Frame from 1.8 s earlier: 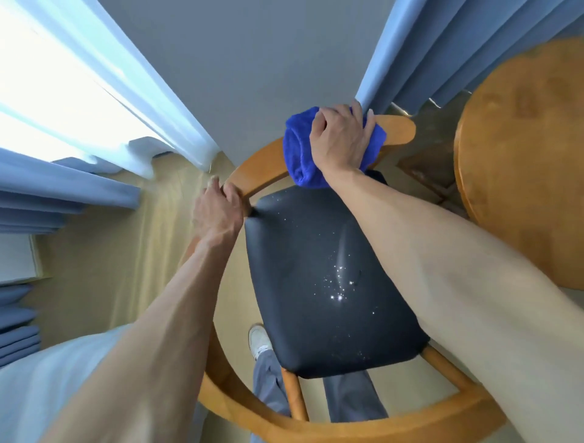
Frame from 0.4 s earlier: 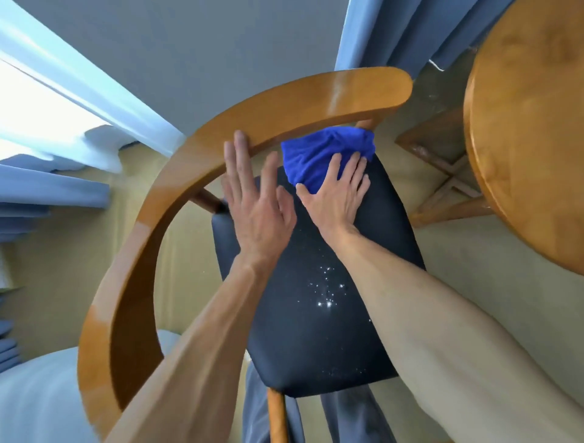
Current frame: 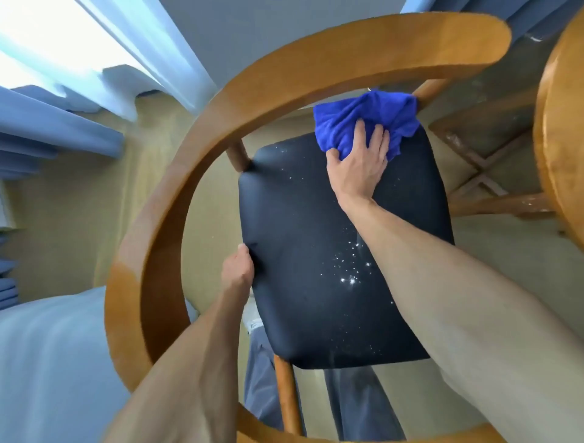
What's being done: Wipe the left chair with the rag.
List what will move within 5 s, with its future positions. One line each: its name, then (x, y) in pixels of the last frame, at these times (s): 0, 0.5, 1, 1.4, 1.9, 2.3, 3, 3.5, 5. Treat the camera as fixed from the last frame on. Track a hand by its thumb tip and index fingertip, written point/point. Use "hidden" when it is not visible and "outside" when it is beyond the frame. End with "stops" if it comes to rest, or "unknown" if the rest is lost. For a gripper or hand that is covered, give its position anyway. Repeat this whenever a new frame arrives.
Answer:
blue rag: (365, 121) (298, 155) (292, 165) (371, 161) (406, 157) (328, 182) (358, 243) (368, 246) (348, 273)
left hand: (240, 247)/(250, 262) (252, 255)/(248, 280) (253, 256)/(251, 271) (250, 258)/(249, 271) (257, 257)/(243, 246) (240, 276)/(236, 265) (273, 296)/(261, 283) (340, 321)/(325, 311) (383, 329)/(343, 332)
right hand: (337, 149)/(361, 125) (293, 191)/(298, 167) (292, 193)/(296, 163) (367, 196)/(376, 168) (398, 178)/(418, 148) (306, 208)/(322, 183) (366, 264)/(367, 245) (387, 260)/(371, 228) (391, 243)/(370, 224)

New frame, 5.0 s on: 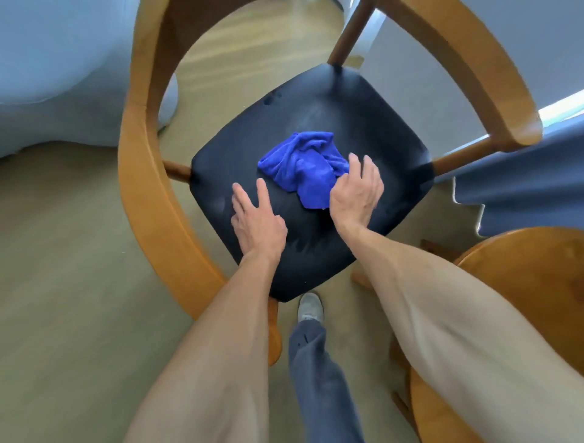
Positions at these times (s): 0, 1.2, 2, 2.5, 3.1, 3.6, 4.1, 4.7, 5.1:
blue rag: (304, 166) (304, 203) (220, 227) (199, 244) (160, 177) (229, 185) (233, 256) (185, 157) (282, 106)
left hand: (273, 216)/(256, 181) (314, 234)/(303, 197) (230, 252)/(208, 224) (216, 254)/(176, 253) (166, 180)/(138, 171) (240, 212)/(232, 191) (252, 271)/(226, 257) (195, 167)/(171, 155) (293, 119)/(284, 97)
right hand: (347, 181)/(352, 162) (382, 202)/(396, 219) (313, 269)/(334, 275) (285, 212)/(293, 186) (304, 209)/(311, 199) (314, 216)/(312, 198) (310, 230)/(310, 212) (314, 214)/(316, 197) (315, 208)/(318, 196)

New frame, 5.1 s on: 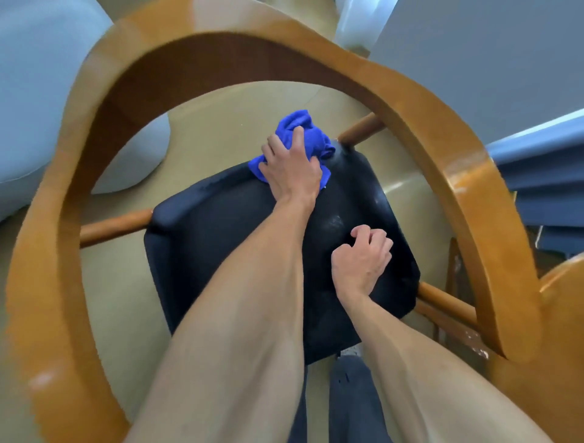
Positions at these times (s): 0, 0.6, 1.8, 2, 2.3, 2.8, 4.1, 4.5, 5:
blue rag: (297, 144) (327, 233) (390, 310) (393, 318) (383, 304) (302, 325) (303, 191) (250, 197) (381, 321)
left hand: (312, 158)/(297, 132) (333, 269)/(331, 238) (411, 335)/(388, 299) (355, 337)/(348, 297) (240, 345)/(213, 330) (209, 339)/(180, 333) (225, 302)/(202, 289) (228, 302)/(202, 290) (303, 349)/(295, 339)
right hand: (351, 254)/(351, 239) (387, 286)/(393, 265) (442, 363)/(446, 341) (444, 350)/(446, 333) (346, 329)/(383, 296) (284, 364)/(290, 333) (277, 212)/(290, 183) (244, 230)/(248, 205) (375, 351)/(381, 323)

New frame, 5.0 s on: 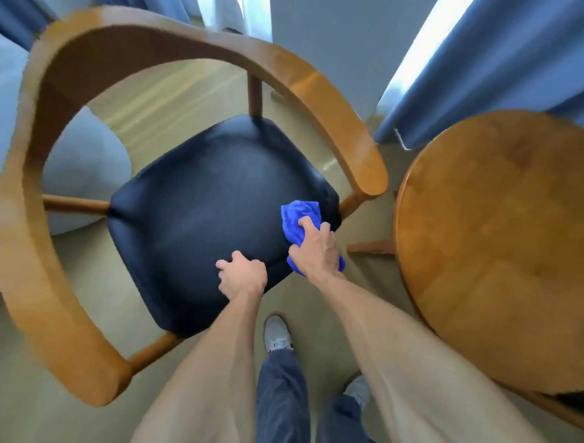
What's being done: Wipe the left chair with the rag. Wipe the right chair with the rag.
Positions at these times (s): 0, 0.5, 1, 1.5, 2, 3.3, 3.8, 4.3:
blue rag: (304, 228) (335, 242) (419, 239) outside outside outside stops
wooden armchair with black seat: (570, 405) (570, 405) (570, 405) (570, 405) (570, 405) outside outside outside
left hand: (247, 267)/(242, 266) (289, 278)/(282, 274) (369, 236)/(367, 240) outside/(581, 305) outside outside outside outside
right hand: (301, 249)/(302, 227) (342, 252)/(353, 224) (434, 246)/(461, 229) outside outside outside outside outside

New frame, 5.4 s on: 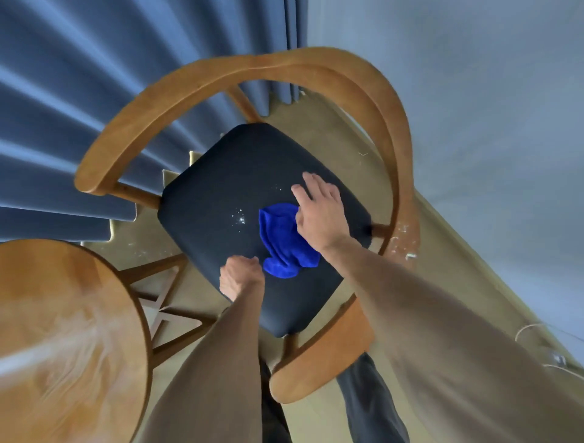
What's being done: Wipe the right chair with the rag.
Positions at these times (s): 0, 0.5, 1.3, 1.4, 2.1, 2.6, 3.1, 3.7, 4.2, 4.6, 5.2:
blue rag: (286, 239) (246, 223) (276, 185) (276, 195) (311, 212) (339, 193) (220, 131) (163, 181) (183, 231) (215, 238) (195, 190)
left hand: (251, 261)/(249, 269) (188, 238)/(179, 239) (198, 227)/(190, 200) (212, 220)/(209, 193) (229, 223)/(217, 203) (191, 215)/(170, 216) (178, 233)/(173, 218) (160, 250)/(165, 247) (158, 264)/(155, 254) (192, 263)/(181, 245) (167, 224)/(154, 220)
right hand: (305, 212)/(300, 187) (238, 240)/(243, 218) (272, 189)/(288, 178) (263, 201)/(281, 192) (307, 221)/(322, 204) (338, 190)/(361, 195) (211, 136)/(232, 127) (159, 197)/(164, 181) (190, 255)/(186, 236) (220, 259)/(222, 240) (198, 206)/(197, 188)

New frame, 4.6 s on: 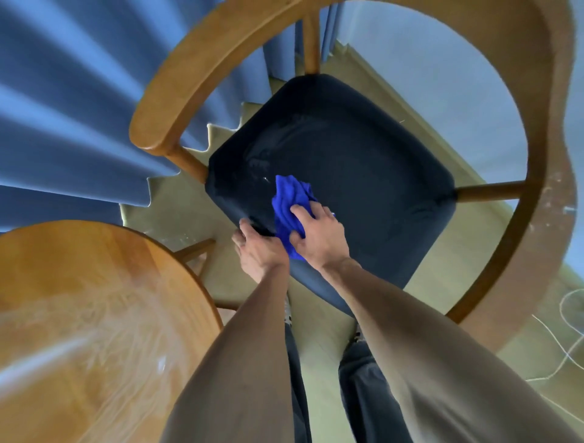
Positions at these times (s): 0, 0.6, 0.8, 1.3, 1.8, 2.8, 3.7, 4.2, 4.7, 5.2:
blue rag: (293, 208) (262, 153) (283, 152) (285, 148) (219, 43) outside outside (559, 142) (558, 232) (523, 296)
left hand: (264, 241)/(245, 220) (221, 198)/(202, 194) (239, 190)/(236, 180) (218, 59)/(173, 40) (122, 143)/(145, 139) (222, 45)/(203, 35) (370, 52)/(362, 17) (409, 167)/(407, 130) (397, 267)/(382, 238) (382, 302)/(370, 273)
right hand: (298, 233)/(296, 212) (260, 174)/(258, 152) (279, 174)/(282, 153) (279, 165)/(287, 147) (205, 61)/(221, 35) outside outside (566, 147)/(568, 148) (561, 245)/(566, 239) (501, 309)/(515, 302)

